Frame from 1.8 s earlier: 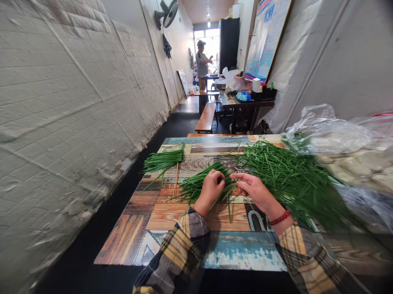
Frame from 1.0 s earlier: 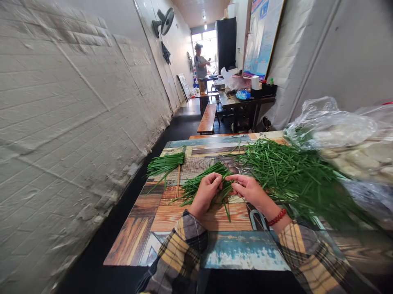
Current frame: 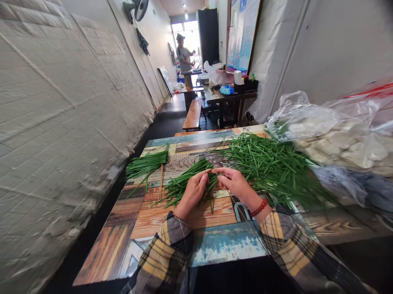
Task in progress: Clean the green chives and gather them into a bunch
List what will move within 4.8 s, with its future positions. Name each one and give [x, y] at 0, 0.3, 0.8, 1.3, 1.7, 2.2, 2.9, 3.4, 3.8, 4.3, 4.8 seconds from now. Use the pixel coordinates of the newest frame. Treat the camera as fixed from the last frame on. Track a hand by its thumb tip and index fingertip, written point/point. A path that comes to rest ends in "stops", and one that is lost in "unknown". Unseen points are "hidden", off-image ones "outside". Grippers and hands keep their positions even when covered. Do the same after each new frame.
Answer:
small bunch of green chives: [211, 184] [210, 184] [209, 187] [208, 191] [208, 192] [207, 192] [209, 190] [210, 188] [208, 188] [206, 191] [206, 191]
left hand: [210, 174]/[214, 176] [208, 176]/[211, 172] [208, 175]/[211, 180] [209, 177]/[207, 180] [209, 178]/[209, 180] [208, 178]/[209, 180] [207, 179]/[208, 180] [211, 182]/[213, 185] [210, 181]/[210, 177] [208, 178]/[209, 179] [207, 178]/[206, 180]
right hand: [217, 179]/[212, 173] [216, 180]/[211, 175] [216, 182]/[210, 177] [214, 184]/[209, 179] [214, 185]/[209, 181] [214, 185]/[208, 181] [214, 184]/[211, 169] [214, 183]/[214, 176] [213, 183]/[211, 177] [212, 186]/[210, 181] [212, 186]/[210, 181]

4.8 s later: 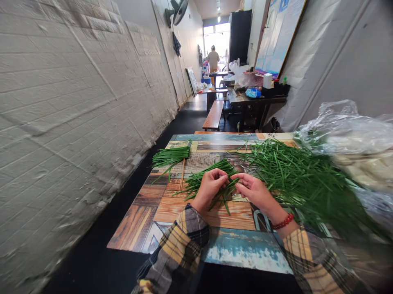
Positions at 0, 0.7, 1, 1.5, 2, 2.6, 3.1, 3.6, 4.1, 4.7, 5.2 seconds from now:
left hand: [230, 177]/[228, 178] [230, 178]/[230, 179] [228, 178]/[231, 179] [228, 179]/[229, 179] [228, 179]/[233, 180] [223, 181]/[225, 180] [221, 178]/[223, 177] [225, 176]/[226, 173] [228, 173]/[223, 179] [232, 176]/[230, 178] [232, 176]/[230, 176]

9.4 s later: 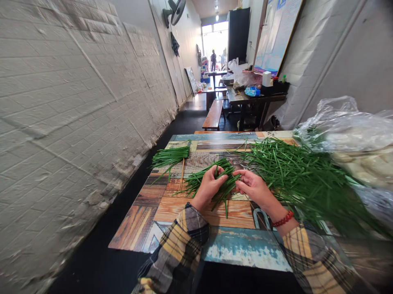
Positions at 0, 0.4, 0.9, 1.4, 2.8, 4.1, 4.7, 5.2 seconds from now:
left hand: [229, 176]/[223, 175] [229, 175]/[224, 177] [230, 175]/[227, 177] [230, 175]/[225, 179] [232, 175]/[227, 179] [233, 179]/[230, 180] [229, 175]/[225, 171] [231, 177]/[231, 177]

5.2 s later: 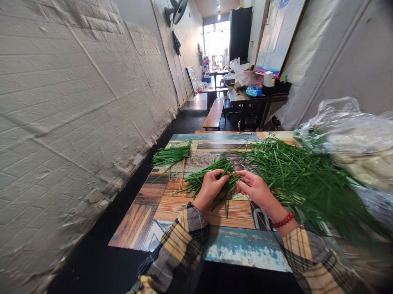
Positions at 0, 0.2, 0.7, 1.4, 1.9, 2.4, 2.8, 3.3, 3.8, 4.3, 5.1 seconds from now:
left hand: [231, 177]/[232, 177] [231, 175]/[230, 179] [229, 176]/[228, 180] [228, 176]/[228, 180] [229, 176]/[226, 182] [229, 178]/[228, 184] [234, 181]/[230, 186] [232, 176]/[234, 176] [232, 176]/[227, 179] [233, 178]/[231, 178] [230, 178]/[232, 178]

